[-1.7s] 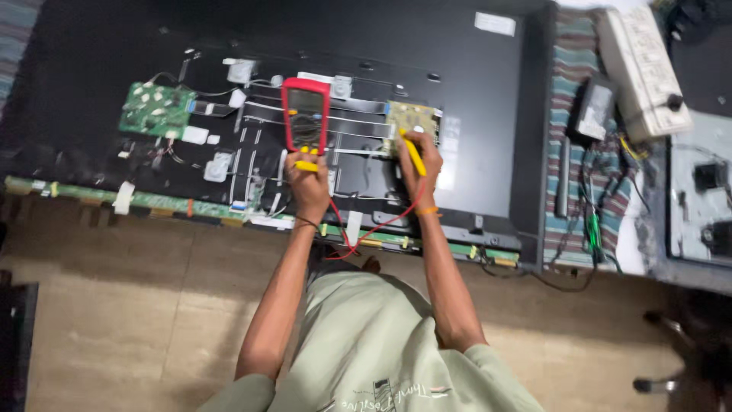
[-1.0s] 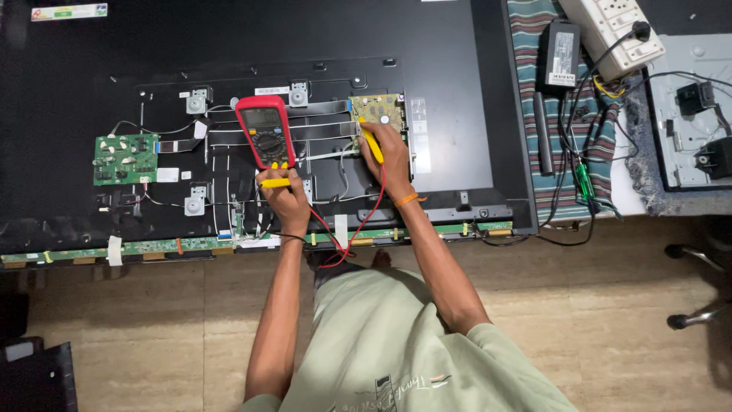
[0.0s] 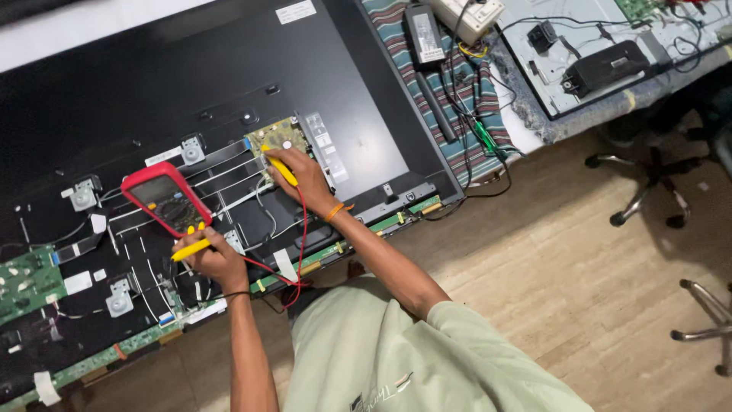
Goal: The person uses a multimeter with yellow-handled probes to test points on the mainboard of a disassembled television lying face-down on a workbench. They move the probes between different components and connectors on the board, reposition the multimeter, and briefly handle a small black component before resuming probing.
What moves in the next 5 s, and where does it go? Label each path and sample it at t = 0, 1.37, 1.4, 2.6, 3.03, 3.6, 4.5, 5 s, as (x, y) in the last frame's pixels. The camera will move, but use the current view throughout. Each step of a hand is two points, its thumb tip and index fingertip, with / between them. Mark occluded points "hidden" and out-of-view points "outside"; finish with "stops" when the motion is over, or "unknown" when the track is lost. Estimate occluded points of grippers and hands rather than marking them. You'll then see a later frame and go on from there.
red digital multimeter: (167, 200) (168, 199) (168, 199) (175, 195) (176, 195) (177, 194) stops
yellow probe with black lead: (191, 250) (191, 249) (192, 249) (203, 245) (204, 243) (208, 240) (214, 237) (213, 237)
left hand: (208, 228)/(208, 236) (209, 228)/(214, 238) (210, 228)/(214, 238) (219, 223)/(216, 229) (220, 222)/(218, 228) (221, 221)/(220, 227) stops

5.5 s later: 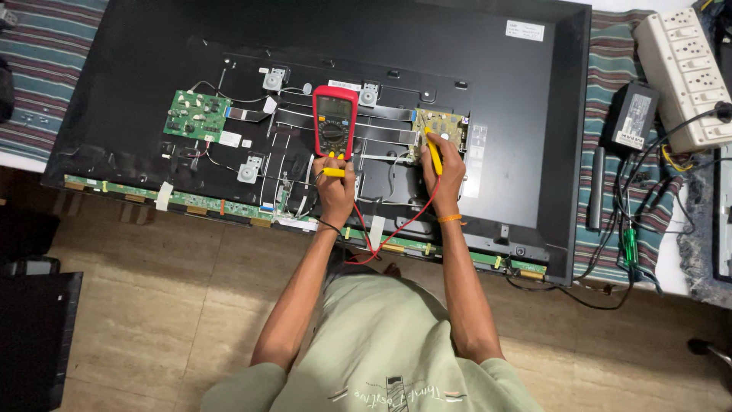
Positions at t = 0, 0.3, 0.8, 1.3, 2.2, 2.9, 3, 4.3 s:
red digital multimeter: (334, 121) (336, 121) (336, 121) (341, 116) (304, 121) stops
yellow probe with red lead: (435, 154) (435, 154) (434, 153) (433, 151) (216, 174) (233, 119) (233, 124) (208, 132)
yellow probe with black lead: (333, 173) (333, 172) (332, 172) (331, 169) (136, 162) (146, 103) (146, 108) (128, 113)
left hand: (351, 165)/(346, 169) (352, 164)/(347, 169) (353, 164)/(348, 167) (360, 162)/(354, 162) (239, 190)/(228, 180) outside outside (199, 166)/(205, 170)
right hand: (425, 147)/(429, 136) (425, 146)/(430, 136) (426, 146)/(431, 136) (431, 144)/(433, 133) (252, 198)/(262, 165) (242, 148)/(259, 115) (241, 151)/(258, 119) (279, 149)/(284, 143)

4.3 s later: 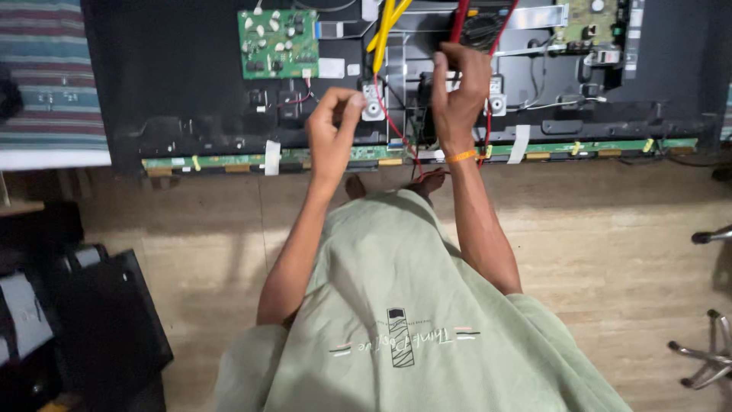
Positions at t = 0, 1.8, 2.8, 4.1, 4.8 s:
small black plastic cover: (427, 126) (427, 126) (427, 126) (436, 85) (441, 109)
right hand: (440, 56)/(447, 47) (473, 45)/(485, 51) (475, 43)/(485, 51) (425, 101)/(447, 75) (432, 118)/(434, 106)

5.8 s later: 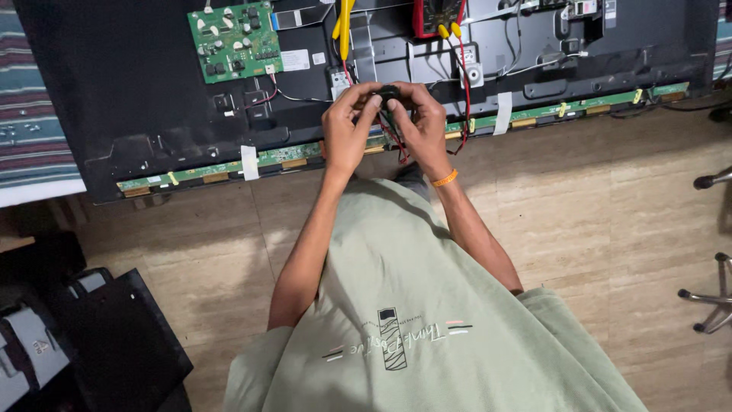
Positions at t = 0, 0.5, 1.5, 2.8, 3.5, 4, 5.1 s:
small black plastic cover: (388, 94) (389, 84) (365, 96) (380, 95) (364, 95) (390, 85) (381, 122)
small circuit board with clear plastic bracket: (391, 119) (389, 117) (380, 119) (391, 113) (390, 111) (400, 120) (479, 95)
left hand: (376, 99)/(378, 87) (382, 88)/(379, 80) (362, 95)/(366, 92) (373, 95)/(376, 92) (356, 92)/(360, 90) (391, 81)/(390, 75) (369, 119)/(372, 113)
right hand: (391, 101)/(391, 87) (389, 94)/(395, 74) (377, 106)/(376, 82) (386, 96)/(388, 91) (409, 96)/(409, 77) (397, 138)/(410, 101) (477, 100)/(483, 87)

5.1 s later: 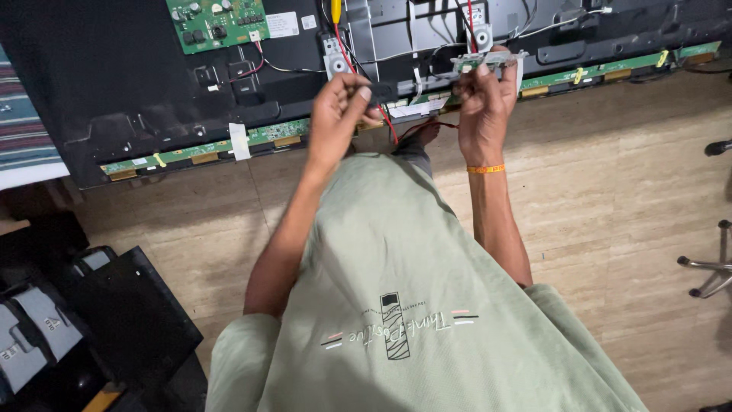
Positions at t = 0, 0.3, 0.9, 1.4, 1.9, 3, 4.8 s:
small black plastic cover: (379, 94) (363, 72) (371, 97) (353, 90) (349, 104) (357, 107) (348, 55)
small circuit board with clear plastic bracket: (486, 61) (473, 62) (466, 87) (438, 89) (413, 92) (413, 70) hidden
left hand: (365, 91)/(368, 84) (353, 70)/(354, 66) (358, 92)/(360, 88) (339, 88)/(341, 85) (341, 102)/(341, 96) (356, 107)/(361, 90) (357, 49)/(353, 26)
right hand: (483, 67)/(490, 52) (469, 72)/(482, 53) (480, 94)/(481, 86) (442, 95)/(446, 84) (431, 93)/(437, 81) (444, 63)/(455, 47) unknown

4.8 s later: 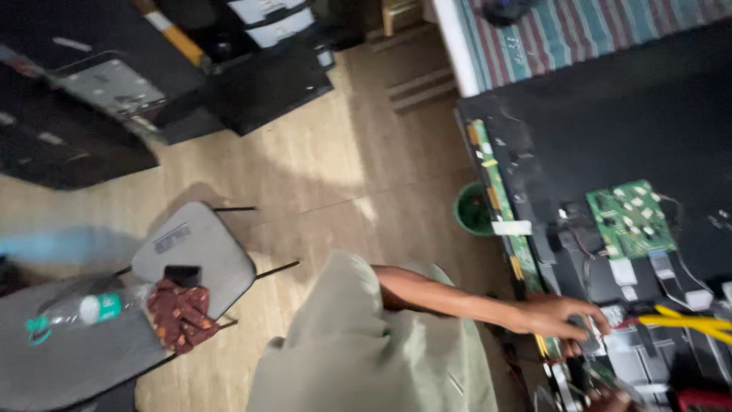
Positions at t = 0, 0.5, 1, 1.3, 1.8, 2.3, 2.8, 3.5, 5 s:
yellow probe with red lead: (681, 323) (681, 323) (681, 323) (681, 323) (681, 323) (681, 323) (681, 323) (689, 331) (653, 281)
yellow probe with black lead: (694, 324) (694, 324) (694, 324) (694, 324) (694, 324) (694, 324) (694, 324) (694, 324) (523, 173)
small black plastic cover: (583, 328) (568, 336) (565, 346) (559, 349) (565, 357) (569, 330) hidden hidden hidden
small circuit board with clear plastic bracket: hidden (629, 398) (640, 408) (652, 404) (625, 389) (645, 373) (674, 383) (717, 398) hidden
left hand: (593, 339)/(612, 335) (568, 341)/(589, 335) (567, 346)/(582, 343) (560, 355)/(582, 354) (559, 357)/(590, 356) (553, 328)/(571, 315) (579, 373)/(579, 380) outside (571, 173)/(584, 167)

